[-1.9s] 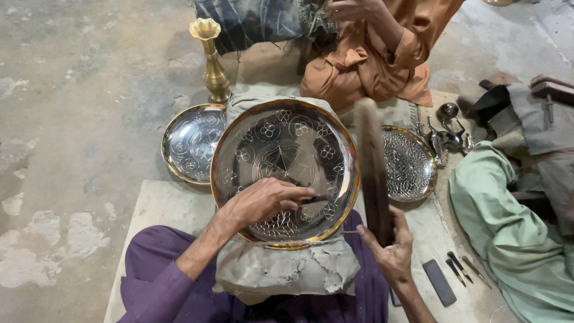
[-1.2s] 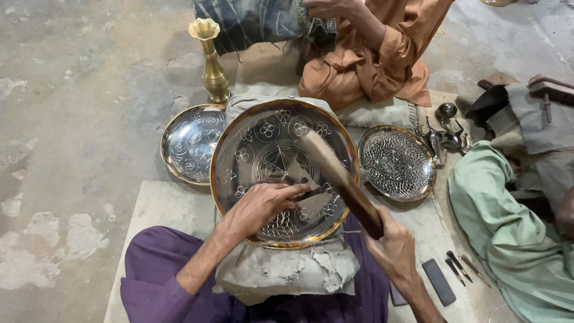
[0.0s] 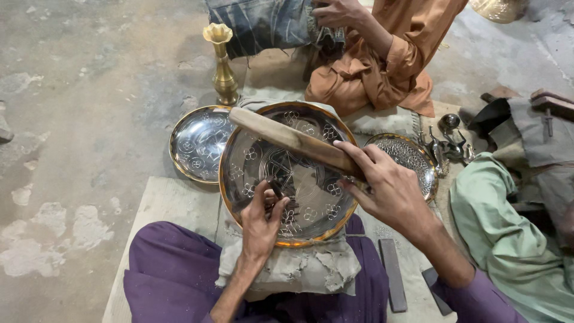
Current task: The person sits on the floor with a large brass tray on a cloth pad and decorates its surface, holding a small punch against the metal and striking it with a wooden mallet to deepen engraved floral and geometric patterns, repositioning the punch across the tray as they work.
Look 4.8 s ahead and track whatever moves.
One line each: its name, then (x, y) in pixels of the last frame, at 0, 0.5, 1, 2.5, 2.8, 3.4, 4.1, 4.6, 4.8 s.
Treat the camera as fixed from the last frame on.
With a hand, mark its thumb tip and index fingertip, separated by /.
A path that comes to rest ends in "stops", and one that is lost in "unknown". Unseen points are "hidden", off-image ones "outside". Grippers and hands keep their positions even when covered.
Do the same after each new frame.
wooden mallet stick: (300, 144) (284, 174) (304, 169) (342, 159) (346, 173) (335, 180) (317, 157) (307, 169) (315, 147)
small metal punch: (276, 190) (277, 194) (287, 188) (296, 185) (311, 195) (308, 191) (284, 187) (287, 187) (292, 183)
left hand: (285, 200)/(272, 178) (286, 200)/(275, 186) (287, 196)/(287, 178) (292, 202)/(294, 176) (299, 208)/(312, 187) (298, 207)/(307, 183) (290, 198)/(284, 180) (292, 201)/(286, 172) (293, 200)/(290, 178)
right hand: (343, 185)/(340, 142) (336, 173)/(301, 150) (352, 179)/(328, 152) (371, 203)/(371, 167) (367, 213)/(372, 177) (378, 212)/(366, 179) (367, 184)/(353, 147) (354, 180)/(328, 151) (359, 186)/(346, 145)

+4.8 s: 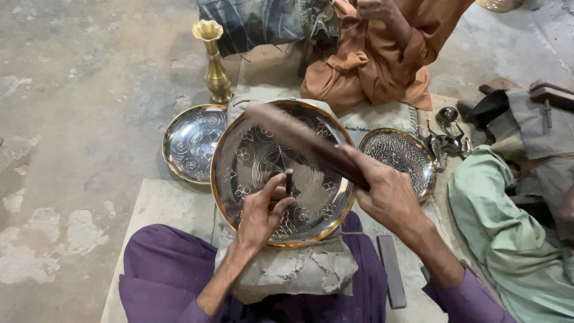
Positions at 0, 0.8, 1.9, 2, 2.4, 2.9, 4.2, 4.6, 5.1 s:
wooden mallet stick: (310, 145) (335, 182) (302, 166) (300, 139) (323, 151) (339, 177) (369, 187) (370, 174) (346, 177)
small metal punch: (289, 182) (310, 194) (268, 188) (273, 184) (295, 182) (297, 187) (308, 177) (312, 181) (313, 184)
left hand: (290, 199)/(286, 176) (291, 208)/(314, 182) (281, 197)/(271, 177) (279, 199)/(271, 178) (287, 200)/(293, 174) (284, 203)/(295, 178) (303, 193)/(309, 169) (304, 197)/(315, 170) (304, 197)/(316, 174)
right hand: (356, 184)/(341, 142) (371, 217)/(369, 190) (342, 174)/(319, 143) (337, 168)/(328, 127) (355, 187)/(351, 148) (366, 196)/(366, 167) (335, 240)/(339, 228) (375, 219)/(391, 188) (381, 219)/(376, 179)

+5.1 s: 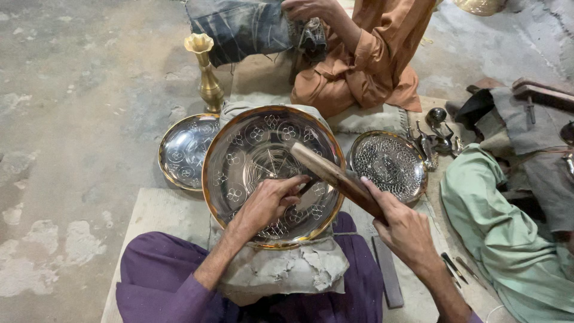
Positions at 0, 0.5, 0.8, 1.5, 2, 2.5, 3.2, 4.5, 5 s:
wooden mallet stick: (339, 179) (331, 178) (332, 176) (359, 179) (360, 181) (322, 170) (315, 172) (347, 210) (348, 226)
small metal punch: (307, 187) (305, 188) (306, 188) (298, 182) (305, 193) (291, 184) (289, 184) (316, 209) (318, 220)
left hand: (298, 200)/(309, 177) (297, 201)/(309, 177) (297, 200)/(308, 178) (293, 199)/(299, 175) (293, 207)/(306, 184) (287, 199)/(290, 182) (289, 199)/(289, 178) (300, 213)/(320, 200) (299, 214)/(319, 211)
right hand: (376, 219)/(369, 180) (368, 219)/(359, 177) (372, 213)/(361, 177) (368, 221)/(381, 182) (371, 222)/(387, 192) (370, 199)/(356, 164) (372, 202)/(345, 164) (357, 249)/(363, 228) (352, 242)/(359, 233)

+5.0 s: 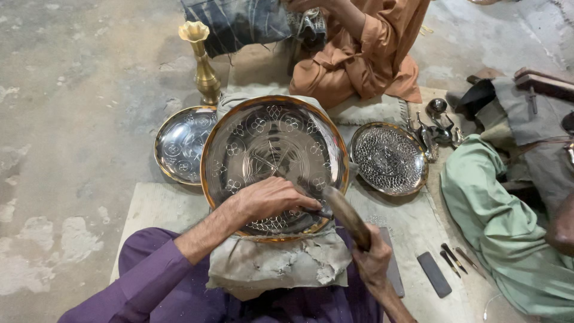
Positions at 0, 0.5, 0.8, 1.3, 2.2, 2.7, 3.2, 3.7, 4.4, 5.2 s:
wooden mallet stick: (348, 218) (358, 200) (371, 192) (338, 145) (284, 123) (313, 144) (339, 171) (372, 163) (351, 172) (387, 222)
small metal punch: (318, 213) (313, 204) (306, 192) (295, 183) (269, 186) (288, 176) (301, 182) (304, 188) (303, 191) (310, 212)
left hand: (299, 208)/(320, 204) (294, 206)/(314, 196) (292, 203)/(307, 181) (287, 199)/(292, 173) (279, 198)/(267, 180) (290, 193)/(290, 171) (293, 200)/(302, 172) (294, 203)/(306, 177) (294, 205)/(305, 178) (295, 213)/(314, 204)
right hand: (351, 234)/(359, 225) (360, 225)/(369, 213) (356, 217)/(367, 202) (359, 185)/(365, 144) (332, 169)/(317, 120) (352, 180)/(351, 145) (370, 202)/(370, 179) (362, 199)/(367, 182) (364, 204)/(370, 185) (365, 224)/(375, 214)

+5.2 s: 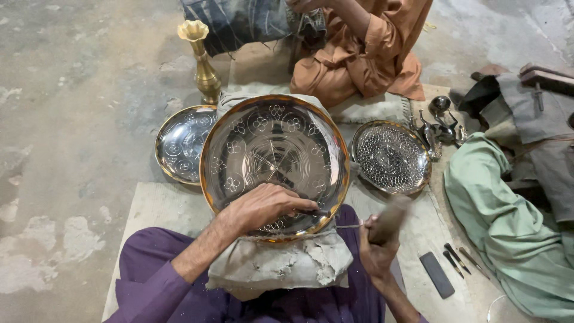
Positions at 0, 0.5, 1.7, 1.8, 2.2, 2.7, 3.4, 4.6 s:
wooden mallet stick: (389, 222) (384, 177) (309, 164) (321, 129) (306, 168) (285, 149) (306, 140) (321, 167)
small metal punch: (311, 212) (305, 197) (285, 186) (283, 186) (275, 192) (271, 193) (267, 186) (296, 185)
left hand: (296, 213)/(315, 204) (289, 208)/(305, 186) (283, 204)/(282, 180) (282, 204)/(281, 179) (281, 205)/(272, 183) (278, 206)/(267, 185) (281, 201)/(263, 177) (292, 203)/(294, 177)
right hand: (366, 224)/(378, 214) (359, 209)/(367, 195) (360, 179)/(336, 150) (347, 174)/(344, 131) (340, 171)/(306, 148) (345, 169)/(319, 131) (342, 182)/(336, 139) (371, 196)/(353, 159)

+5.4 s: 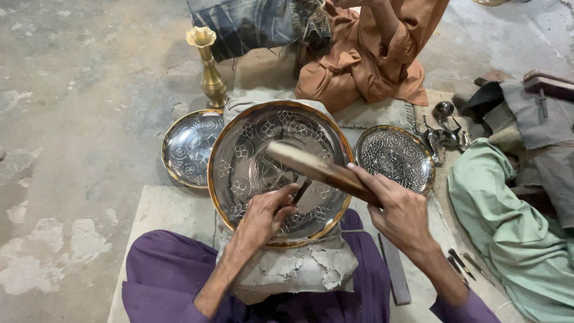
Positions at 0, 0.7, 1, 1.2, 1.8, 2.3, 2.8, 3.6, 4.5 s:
wooden mallet stick: (326, 173) (342, 200) (352, 193) (333, 185) (298, 160) (300, 172) (311, 160) (319, 151) (335, 190)
small metal punch: (300, 192) (312, 207) (308, 204) (303, 196) (280, 195) (271, 198) (286, 190) (291, 194) (305, 200)
left hand: (295, 209)/(298, 187) (296, 220)/(314, 197) (294, 217)/(306, 194) (294, 214)/(300, 191) (282, 212)/(277, 189) (282, 212)/(271, 194) (289, 211)/(282, 185) (290, 215)/(286, 190) (296, 217)/(305, 194)
right hand: (371, 202)/(356, 166) (367, 234)/(366, 205) (375, 226)/(379, 194) (377, 215)/(363, 183) (349, 177)/(325, 145) (346, 180)/(305, 151) (357, 181)/(336, 145) (363, 184)/(346, 141) (377, 218)/(365, 188)

